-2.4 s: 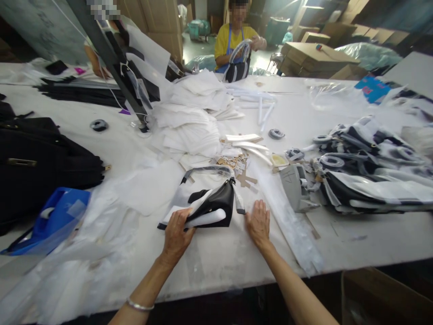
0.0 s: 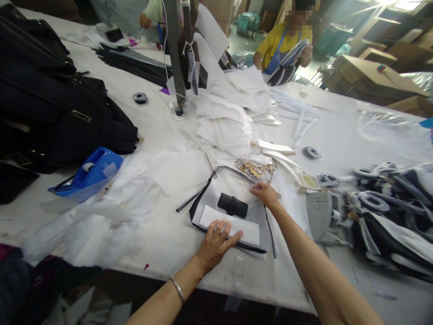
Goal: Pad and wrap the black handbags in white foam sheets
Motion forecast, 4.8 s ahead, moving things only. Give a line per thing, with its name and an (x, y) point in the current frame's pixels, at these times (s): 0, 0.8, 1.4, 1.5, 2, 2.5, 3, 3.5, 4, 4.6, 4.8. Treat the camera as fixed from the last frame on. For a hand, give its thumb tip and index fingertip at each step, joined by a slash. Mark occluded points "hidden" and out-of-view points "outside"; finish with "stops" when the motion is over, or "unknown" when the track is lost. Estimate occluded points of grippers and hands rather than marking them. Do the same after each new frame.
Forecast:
translucent wrapping strip: (253, 186) (252, 184) (245, 218) (246, 219) (246, 230) (240, 262) (234, 265) (239, 259) (240, 249) (246, 234) (245, 235)
left hand: (228, 239)/(242, 233) (235, 246)/(242, 233) (234, 234)/(237, 227) (233, 235)/(239, 227) (236, 245)/(244, 242) (235, 243)/(244, 241) (235, 244)/(242, 247) (231, 259)/(242, 247) (232, 253)/(242, 246) (237, 247)/(240, 247) (236, 245)/(240, 246)
right hand: (251, 191)/(252, 190) (253, 182)/(254, 185) (240, 239)/(238, 241) (240, 242)/(236, 243) (252, 277)/(254, 275) (234, 276)/(240, 285) (234, 284)/(240, 291) (239, 278)/(246, 288) (239, 268)/(239, 281) (240, 256)/(238, 244) (239, 256)/(239, 246)

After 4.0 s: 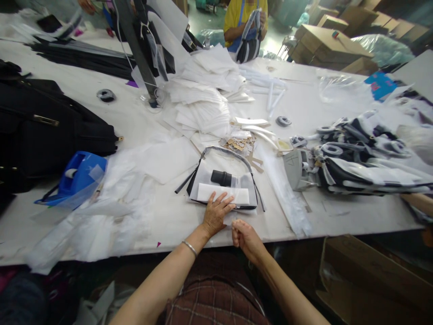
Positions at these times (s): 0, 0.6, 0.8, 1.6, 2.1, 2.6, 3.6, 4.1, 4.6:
translucent wrapping strip: (235, 209) (237, 197) (237, 197) (237, 189) (238, 191) (243, 191) (243, 189) stops
piece of clear tape: hidden hidden hidden hidden hidden hidden hidden (310, 174) (314, 190)
left hand: (229, 215)/(236, 207) (231, 207)/(234, 208) (231, 206)/(234, 207) (232, 200)/(231, 201) (232, 209)/(237, 208) (237, 212)/(239, 204) (235, 207)/(240, 203) (233, 208)/(240, 203) (237, 210)/(239, 204)
right hand: (234, 220)/(237, 230) (235, 214)/(232, 205) (234, 214)/(233, 207) (238, 198)/(238, 202) (237, 197)/(239, 200) (251, 188)/(250, 192) (312, 175)/(310, 176) (316, 173)/(312, 176) (315, 194)/(320, 197)

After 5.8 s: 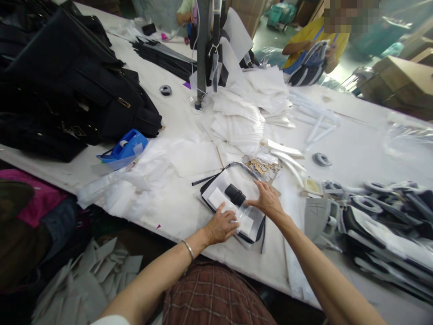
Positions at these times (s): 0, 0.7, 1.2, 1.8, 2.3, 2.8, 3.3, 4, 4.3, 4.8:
left hand: (237, 231)/(240, 226) (214, 203)/(219, 196) (211, 210)/(206, 202) (217, 217)/(216, 213) (215, 232)/(227, 217) (212, 223)/(221, 217) (211, 221)/(220, 217) (207, 212)/(219, 208) (203, 207)/(218, 204) (202, 204)/(213, 197)
right hand: (247, 200)/(252, 183) (231, 229)/(232, 215) (215, 229)/(220, 211) (222, 228)/(219, 214) (223, 227)/(220, 214) (234, 234)/(236, 230) (226, 221)/(224, 220) (222, 209)/(218, 213) (243, 233)/(240, 233) (298, 241)/(302, 240)

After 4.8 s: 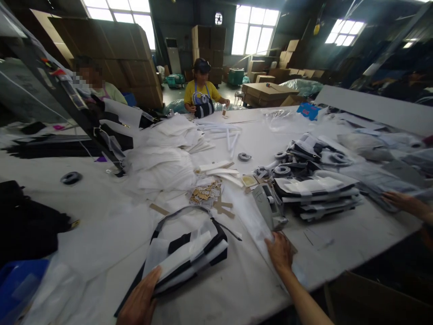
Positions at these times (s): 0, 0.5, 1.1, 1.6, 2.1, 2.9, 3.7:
black handbag with white foam padding: (185, 250) (185, 247) (183, 246) (182, 250) (178, 249) (175, 246) (188, 262)
translucent wrapping strip: (260, 230) (264, 236) (263, 239) (252, 249) (235, 259) (185, 313) (176, 235)
left hand: (152, 293)/(159, 272) (157, 292)/(161, 270) (156, 291)/(160, 270) (155, 290)/(159, 269) (151, 291)/(150, 270) (147, 294)/(144, 276) (168, 308)/(178, 290)
right hand: (269, 238)/(271, 233) (272, 237)/(274, 242) (270, 236)/(272, 245) (254, 254)/(255, 254) (241, 268)/(240, 271) (178, 270)/(181, 253) (202, 229)/(207, 223)

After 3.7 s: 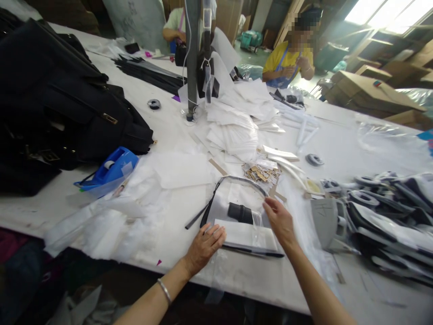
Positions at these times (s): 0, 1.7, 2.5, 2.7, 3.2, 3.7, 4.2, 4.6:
translucent wrapping strip: (233, 194) (227, 193) (235, 193) (236, 193) (232, 210) (233, 219) stops
left hand: (217, 243)/(226, 236) (216, 243)/(226, 237) (219, 240)/(228, 232) (219, 239)/(229, 232) (220, 239)/(229, 232) (221, 240)/(229, 233) (221, 245)/(231, 235) (225, 239)/(229, 239)
right hand: (267, 204)/(268, 201) (224, 201)/(228, 202) (237, 190)/(242, 193) (240, 189)/(245, 192) (235, 210)/(236, 210) (235, 233)/(233, 229) (229, 249)/(222, 242) (230, 249)/(222, 241)

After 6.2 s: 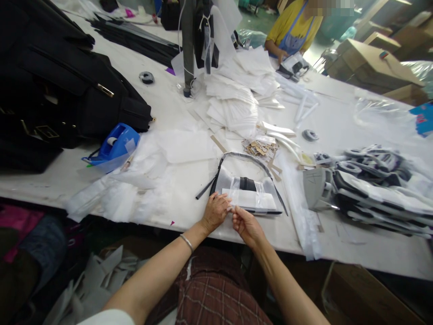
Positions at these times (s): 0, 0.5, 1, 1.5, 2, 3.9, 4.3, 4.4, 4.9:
translucent wrapping strip: (231, 200) (233, 193) (234, 193) (234, 190) (233, 190) (233, 190) (234, 190) (234, 192) (228, 196)
piece of clear tape: hidden hidden hidden hidden hidden (337, 207) (313, 213) (283, 203) (229, 196)
left hand: (230, 209)/(231, 208) (231, 208)/(231, 208) (230, 206)/(231, 207) (230, 204)/(230, 206) (229, 198)/(229, 201) (225, 214)/(232, 203) (226, 219)/(234, 203) stops
right hand: (237, 206)/(234, 212) (230, 213)/(229, 209) (238, 211)/(231, 210) (236, 198)/(234, 200) (233, 196)/(235, 199) (345, 210)/(344, 214) (305, 211)/(307, 214) (288, 204)/(290, 209) (230, 198)/(232, 197)

